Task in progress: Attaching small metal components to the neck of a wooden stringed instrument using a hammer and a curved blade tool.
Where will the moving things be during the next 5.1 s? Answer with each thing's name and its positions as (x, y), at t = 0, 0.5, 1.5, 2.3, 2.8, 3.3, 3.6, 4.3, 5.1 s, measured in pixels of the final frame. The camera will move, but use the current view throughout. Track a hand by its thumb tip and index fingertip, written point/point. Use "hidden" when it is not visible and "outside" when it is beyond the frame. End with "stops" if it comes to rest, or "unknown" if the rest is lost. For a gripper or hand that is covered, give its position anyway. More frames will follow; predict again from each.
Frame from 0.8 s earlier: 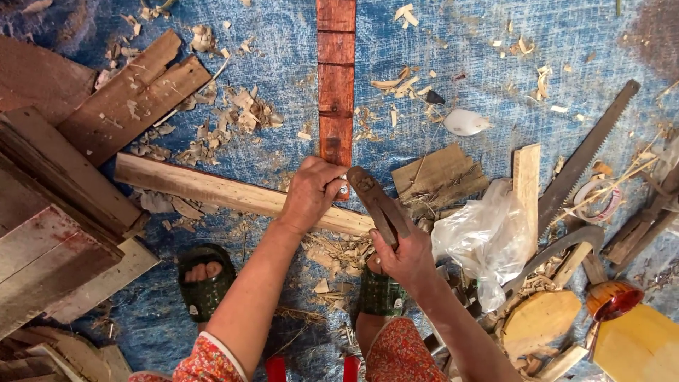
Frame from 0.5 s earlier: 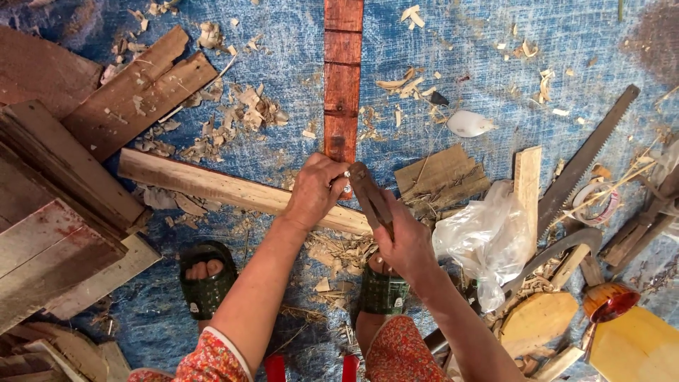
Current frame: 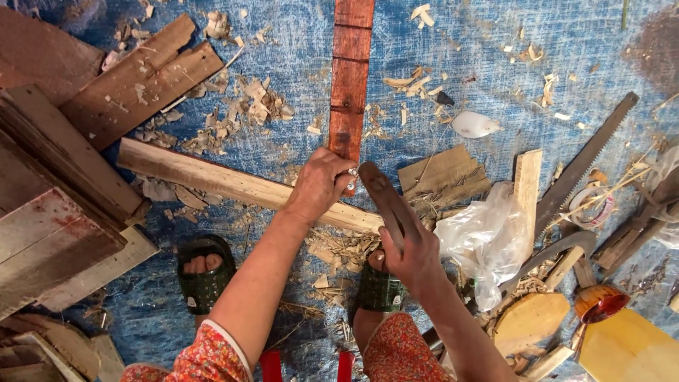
dark claw hammer: (388, 204) (402, 207) (404, 201) (372, 199) (371, 198) (389, 190) (412, 207) (397, 209) (405, 204)
left hand: (351, 178)/(354, 165) (349, 180)/(354, 166) (350, 179)/(358, 163) (343, 164)/(357, 148) (337, 165)/(357, 145) (343, 170)/(358, 144) (356, 177)/(362, 148) (344, 167)/(359, 143) (356, 175)/(351, 148)
right hand: (377, 223)/(375, 196) (386, 239)/(388, 208) (390, 250)/(408, 218) (374, 240)/(386, 208) (381, 234)/(392, 202) (389, 230)/(400, 207) (402, 247)/(415, 220) (393, 251)/(409, 217) (399, 249)/(413, 217)

